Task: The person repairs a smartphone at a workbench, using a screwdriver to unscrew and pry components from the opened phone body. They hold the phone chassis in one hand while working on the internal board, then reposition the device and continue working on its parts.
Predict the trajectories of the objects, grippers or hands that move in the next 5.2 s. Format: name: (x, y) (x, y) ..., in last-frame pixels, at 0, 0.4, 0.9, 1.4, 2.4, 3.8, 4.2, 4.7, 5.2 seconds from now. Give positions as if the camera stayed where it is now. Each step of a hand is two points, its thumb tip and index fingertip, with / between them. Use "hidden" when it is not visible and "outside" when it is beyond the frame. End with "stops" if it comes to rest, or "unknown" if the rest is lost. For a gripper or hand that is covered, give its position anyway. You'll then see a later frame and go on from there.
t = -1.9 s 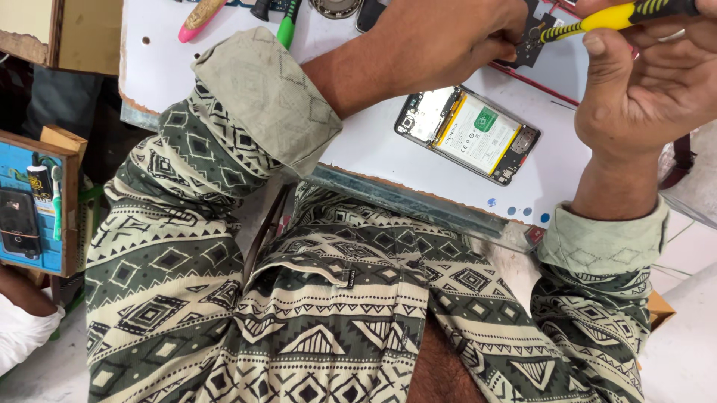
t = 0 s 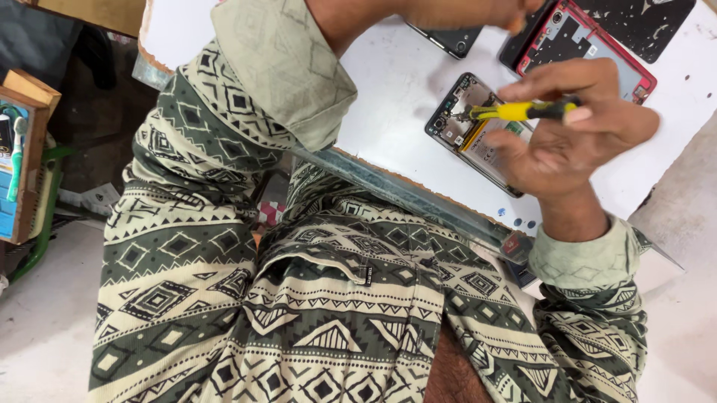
yellow and black screwdriver: (515, 111) (521, 104) (539, 96) (512, 115) (509, 108) (644, 69) (706, 89) (677, 90) (635, 95)
opened smartphone with exposed battery: (484, 132) (483, 145) (493, 130) (490, 134) (488, 136) (524, 170) stops
left hand: (508, 56)/(516, 24) (449, 94)/(470, 59) (463, 83)/(473, 60) (465, 87)/(474, 62) (459, 86)/(470, 62) (545, 81)/(547, 69) (557, 91)/(560, 78) (602, 74)/(634, 38) (636, 83)/(660, 48)
right hand: (493, 129)/(576, 112) (513, 111)/(590, 90) (524, 107)/(609, 98) (496, 140)/(583, 114) (511, 110)/(573, 93) (624, 79)/outside (695, 92)/outside outside (666, 96)/(716, 38)

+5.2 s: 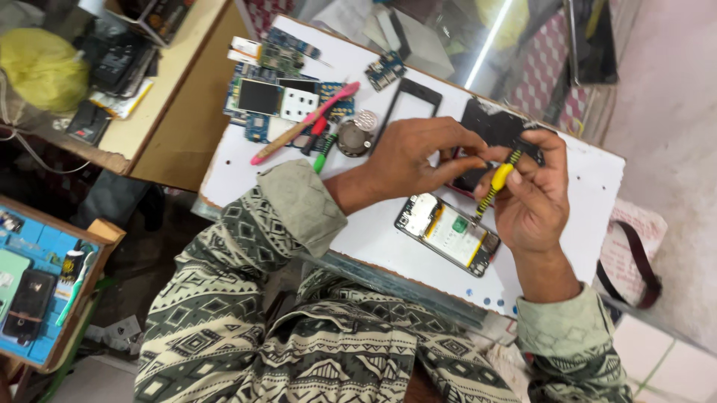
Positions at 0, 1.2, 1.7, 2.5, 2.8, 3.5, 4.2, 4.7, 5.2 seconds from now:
yellow and black screwdriver: (501, 177) (491, 172) (486, 178) (468, 175) (464, 176) (457, 181) (444, 181) (440, 196) (445, 183)
left hand: (480, 167)/(479, 147) (472, 159)/(465, 140) (471, 158)/(463, 140) (408, 196)/(431, 172) (406, 194)/(422, 177) (408, 193)/(422, 178) (409, 196)/(418, 179) (410, 201)/(422, 189) (411, 195)/(423, 179)
right hand: (515, 174)/(530, 141) (503, 170)/(517, 131) (496, 176)/(507, 138) (462, 183)/(504, 167) (459, 183)/(500, 167) (455, 185)/(488, 171) (441, 201)/(477, 178) (434, 211)/(473, 185) (451, 189)/(474, 170)

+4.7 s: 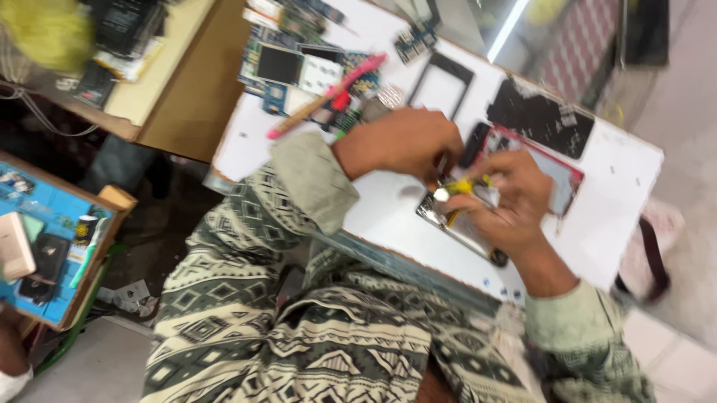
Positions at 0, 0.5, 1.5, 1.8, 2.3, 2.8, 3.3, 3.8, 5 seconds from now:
yellow and black screwdriver: (463, 186) (468, 171) (482, 160) (478, 174) (495, 165) (555, 148) (562, 157) (491, 168) (480, 170)
opened smartphone with exposed battery: (463, 226) (465, 220) (473, 207) (467, 215) stops
left hand: (429, 188)/(442, 176) (430, 181)/(443, 165) (435, 173)/(444, 157) (432, 180)/(445, 165) (430, 177)/(441, 165) (482, 182)/(490, 156) (491, 168)/(490, 160) (435, 169)/(452, 151) (429, 189)/(443, 169)
right hand: (454, 201)/(500, 177) (473, 178)/(501, 160) (478, 163)/(527, 141) (469, 185)/(516, 156) (490, 172)/(539, 153) (547, 151)/(610, 145) (548, 160)/(617, 158) (487, 177)/(538, 164) (471, 182)/(527, 166)

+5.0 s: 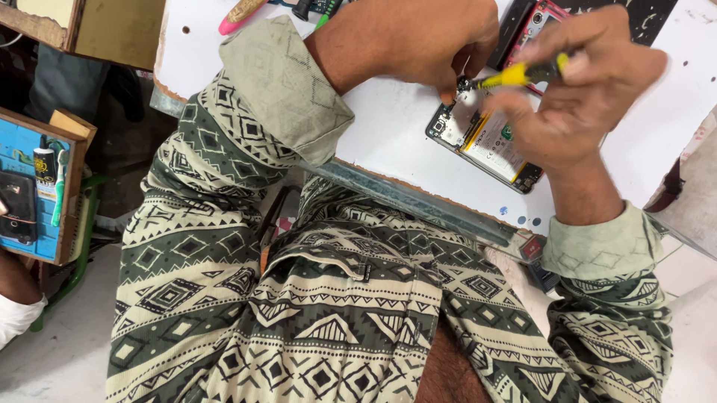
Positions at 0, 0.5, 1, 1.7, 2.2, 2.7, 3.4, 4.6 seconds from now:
yellow and black screwdriver: (515, 74) (517, 64) (514, 72) (514, 69) (517, 73) (555, 68) (526, 72) (544, 68)
left hand: (442, 100)/(461, 73) (442, 96)/(463, 72) (445, 96)/(465, 70) (443, 98)/(464, 73) (441, 97)/(462, 73) (447, 100)/(468, 71) (449, 90)/(465, 59) (449, 94)/(470, 67)
right hand: (500, 90)/(584, 65) (509, 75)/(573, 47) (501, 91)/(573, 53) (505, 80)/(583, 43) (517, 81)/(576, 45) (550, 75)/(628, 49) (524, 77)/(589, 48) (540, 70)/(618, 43)

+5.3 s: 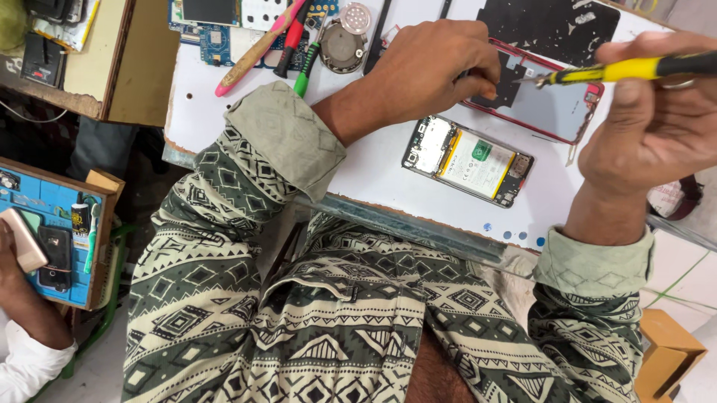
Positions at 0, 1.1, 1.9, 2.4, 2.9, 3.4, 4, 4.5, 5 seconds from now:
yellow and black screwdriver: (630, 71) (470, 85) (481, 70) (478, 62) (481, 74) (482, 76) (479, 84) (502, 75) (553, 61)
left hand: (491, 93)/(486, 85) (421, 126)/(421, 94) (426, 118)/(421, 88) (428, 114)/(424, 82) (428, 121)/(424, 92) (427, 121)/(425, 91) (430, 121)/(432, 90) (429, 123)/(433, 91) (488, 92)/(485, 83)
right hand: (632, 66)/(670, 41) (478, 89)/(518, 58) (470, 87)/(529, 49) (482, 75)/(514, 40) (484, 80)/(514, 50) (478, 79)/(534, 41) (486, 87)/(533, 48) (498, 85)/(556, 49) (539, 68)/(613, 45)

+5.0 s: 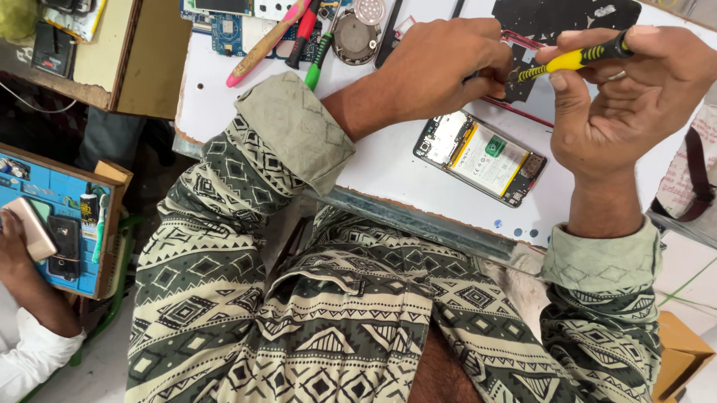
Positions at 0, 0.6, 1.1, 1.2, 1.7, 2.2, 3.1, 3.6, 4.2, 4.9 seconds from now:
yellow and black screwdriver: (569, 60) (516, 84) (504, 74) (504, 72) (495, 55) (498, 65) (481, 84) (468, 85) (510, 66) (697, 55)
left hand: (500, 91)/(497, 81) (429, 102)/(435, 74) (434, 125)/(426, 87) (430, 124)/(424, 87) (438, 111)/(432, 56) (435, 118)/(430, 61) (430, 128)/(420, 79) (427, 126)/(418, 83) (434, 119)/(429, 73) (526, 95)/(517, 83)
right hand: (554, 68)/(633, 45) (512, 86)/(575, 62) (497, 80)/(560, 47) (501, 82)/(560, 48) (496, 63)/(542, 20) (487, 79)/(544, 43) (470, 97)/(512, 62) (470, 94)/(515, 57) (503, 71)/(572, 36) (675, 61)/(709, 48)

